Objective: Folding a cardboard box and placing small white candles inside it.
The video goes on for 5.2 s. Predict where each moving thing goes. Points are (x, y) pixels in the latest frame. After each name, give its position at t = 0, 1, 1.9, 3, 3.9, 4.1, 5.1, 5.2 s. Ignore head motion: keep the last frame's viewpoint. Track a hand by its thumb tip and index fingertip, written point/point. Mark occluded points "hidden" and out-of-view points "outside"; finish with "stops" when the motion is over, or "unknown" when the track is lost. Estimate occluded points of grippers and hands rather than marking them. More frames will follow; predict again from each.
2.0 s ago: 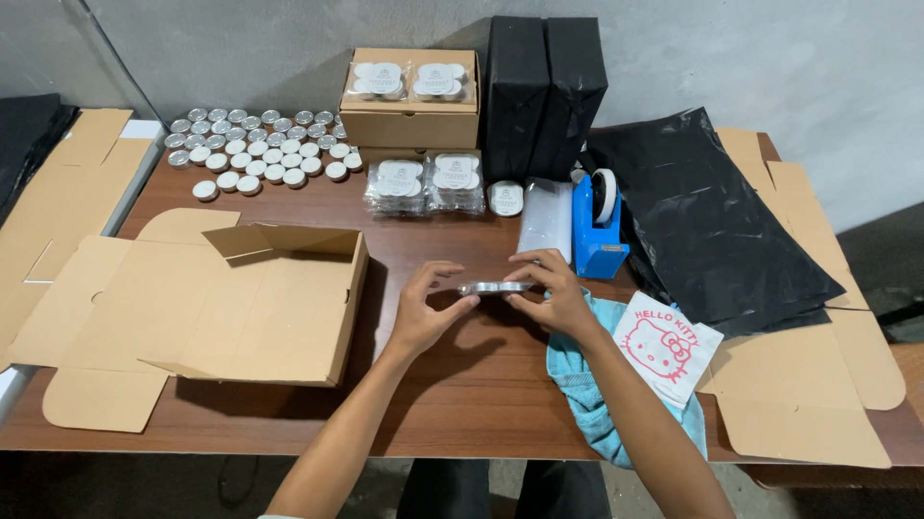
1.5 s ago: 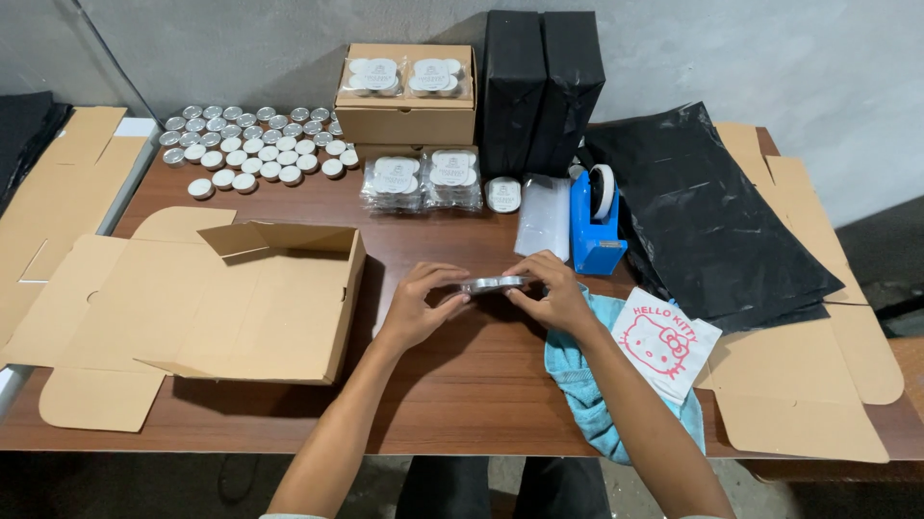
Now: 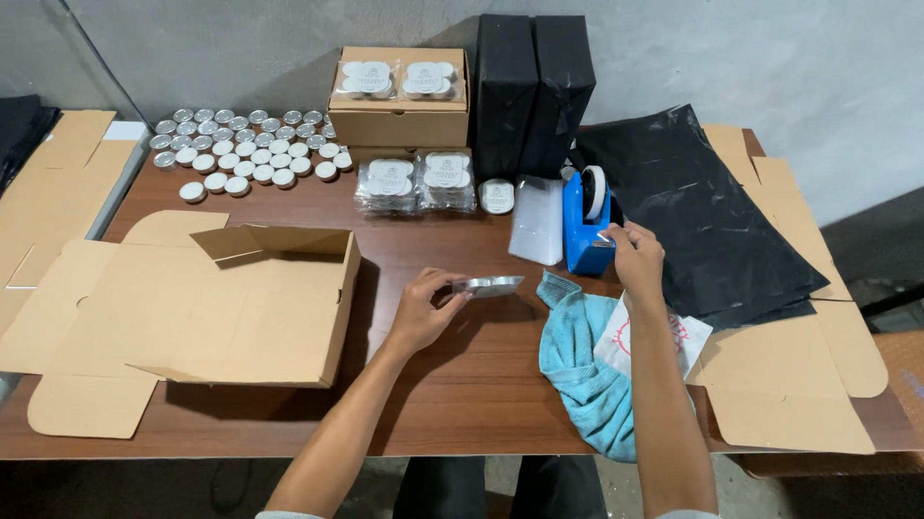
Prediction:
right hand: (607, 229)/(604, 239) (600, 254)/(597, 256) (595, 252)/(595, 252) (600, 257)/(605, 262) (602, 250)/(613, 254) (602, 252)/(597, 259) (599, 258)/(595, 268) (600, 257)/(595, 268)

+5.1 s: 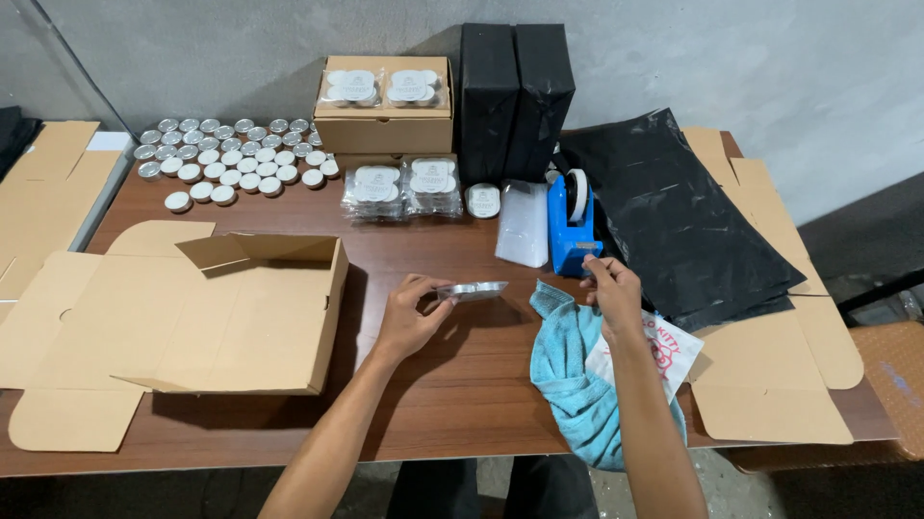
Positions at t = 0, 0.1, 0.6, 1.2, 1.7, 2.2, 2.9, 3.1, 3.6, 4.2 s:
bagged pack of white candles: (472, 290) (473, 291) (473, 290) (479, 301) (480, 305) (480, 308) stops
left hand: (451, 301)/(452, 287) (451, 301)/(452, 287) (450, 300)/(451, 286) (458, 316)/(459, 302) (459, 324)/(459, 308) (462, 329)/(462, 307) (462, 328)/(469, 312) stops
right hand: (586, 260)/(582, 270) (588, 259)/(583, 270) (583, 255)/(576, 265) (518, 270)/(491, 275) (499, 266)/(480, 259) (490, 271)/(471, 290) (479, 287)/(467, 301) (479, 287)/(467, 303) (477, 283)/(476, 287) (483, 303)/(469, 296)

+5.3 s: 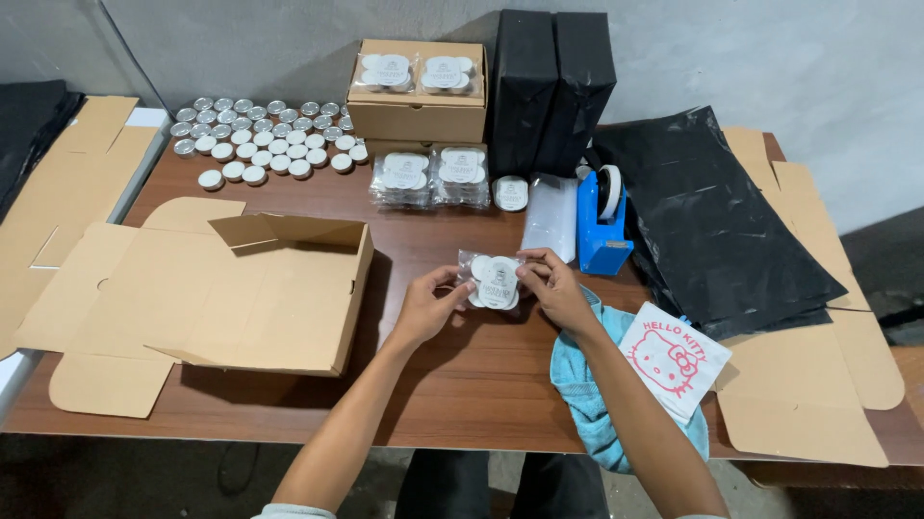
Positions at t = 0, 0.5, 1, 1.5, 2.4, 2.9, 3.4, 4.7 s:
bagged pack of white candles: (492, 281) (397, 170) (394, 166) (409, 162) (396, 161) stops
left hand: (475, 287)/(471, 271) (374, 180)/(371, 172) (373, 166)/(365, 160) (388, 163)/(374, 142) (435, 187)/(437, 181) (450, 189)/(455, 175) (452, 198)/(443, 161) (351, 326)/(335, 294)
right hand: (518, 270)/(519, 254) (524, 264)/(523, 257) (517, 272)/(517, 260) (517, 271)/(518, 259) (513, 275)/(513, 263) (511, 280)/(512, 267) (510, 280)/(510, 267) (510, 282)/(508, 275)

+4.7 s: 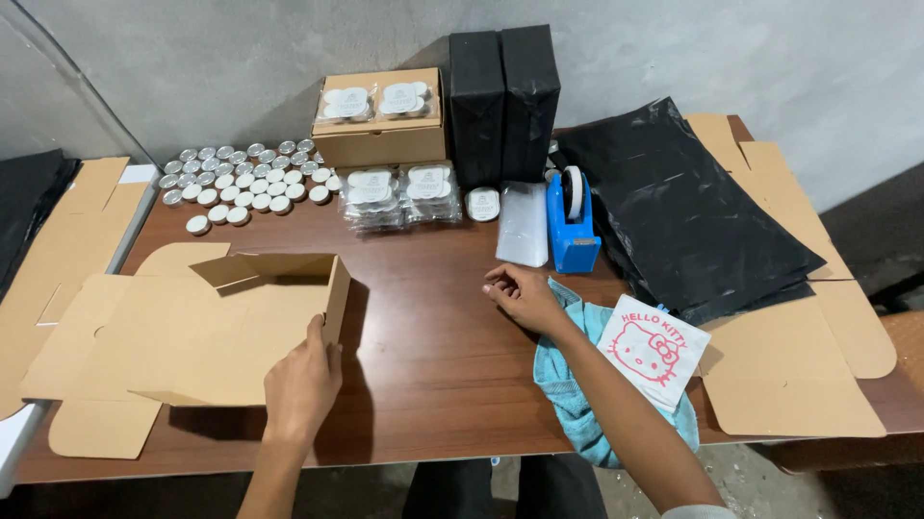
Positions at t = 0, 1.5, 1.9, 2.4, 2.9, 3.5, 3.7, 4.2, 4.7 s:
open cardboard box: (224, 332) (371, 348) (372, 337) (370, 332) (370, 334) (366, 332) (366, 331) (370, 329) (364, 337)
bagged pack of white candles: (429, 182) (416, 182) (423, 182) (428, 355) (429, 367) stops
bagged pack of white candles: hidden hidden hidden (421, 190) (421, 190) (439, 193) (422, 253) (419, 307) (413, 296)
left hand: (335, 348)/(317, 318) (440, 428)/(408, 414) (399, 417)/(359, 383) (378, 400)/(359, 381) (375, 404)/(357, 385) (374, 403)/(359, 393) (376, 403)/(359, 393) (374, 407)/(347, 382) (357, 440)/(339, 380)
right hand: (485, 289)/(485, 283) (435, 184)/(459, 205) (446, 185)/(466, 190) (463, 324)/(443, 324) (452, 198)/(462, 203) (474, 189)/(480, 189) (467, 237)/(456, 219) (434, 320)/(436, 299) (438, 364)/(444, 329)

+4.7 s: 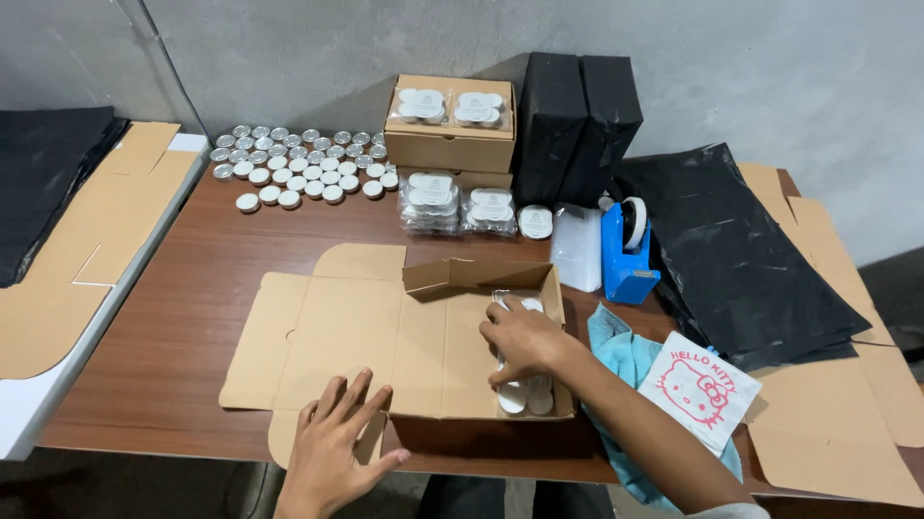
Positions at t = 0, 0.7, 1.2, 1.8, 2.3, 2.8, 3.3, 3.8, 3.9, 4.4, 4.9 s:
bagged pack of white candles: (429, 189) (426, 191) (441, 199) (478, 266) (483, 333) (487, 361) (477, 310) (456, 312) (456, 311) (470, 314) (470, 314)
bagged pack of white candles: hidden hidden hidden (470, 235) (457, 329) (460, 377) (467, 380) stops
left hand: (403, 449)/(388, 384) (401, 436)/(387, 385) stops
right hand: (489, 381)/(496, 345) (430, 198)/(462, 215) (461, 196)/(475, 195) (499, 257)/(505, 240) (498, 311)/(491, 300) (501, 329)/(494, 323) (502, 285)/(494, 285) (443, 376)/(422, 312) (439, 395)/(412, 326) (452, 318)/(445, 297) (501, 211)/(518, 222)

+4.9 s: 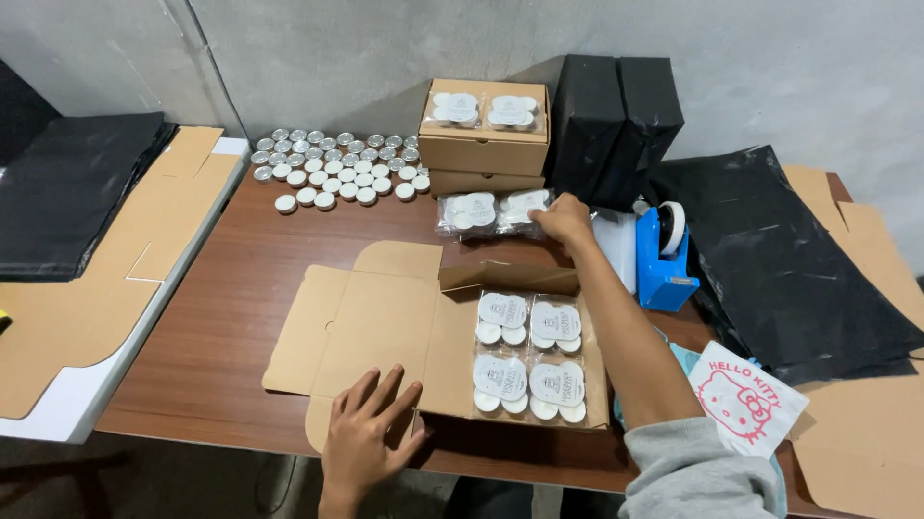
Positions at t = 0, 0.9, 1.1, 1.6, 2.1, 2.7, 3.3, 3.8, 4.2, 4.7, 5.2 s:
bagged pack of white candles: (523, 206) (556, 388) stops
bagged pack of white candles: hidden (520, 215) (516, 212) (562, 196) (556, 327) stops
bagged pack of white candles: (469, 211) (469, 211) (469, 211) (469, 211) (469, 211) (468, 210) (509, 219) (496, 383) (500, 388) (499, 380) (499, 380)
bagged pack of white candles: hidden hidden hidden hidden hidden hidden (462, 212) (462, 212) (462, 212) (459, 210) (495, 200)
right hand: (530, 213)/(547, 225) (539, 251)/(531, 249) (520, 216)/(545, 231) (576, 201)/(587, 189) (555, 306)/(533, 305) (490, 215)/(504, 219) (526, 219)/(534, 188) (487, 368)/(467, 360) (467, 386)/(467, 328) (463, 210)/(482, 213) (511, 201)/(528, 190)

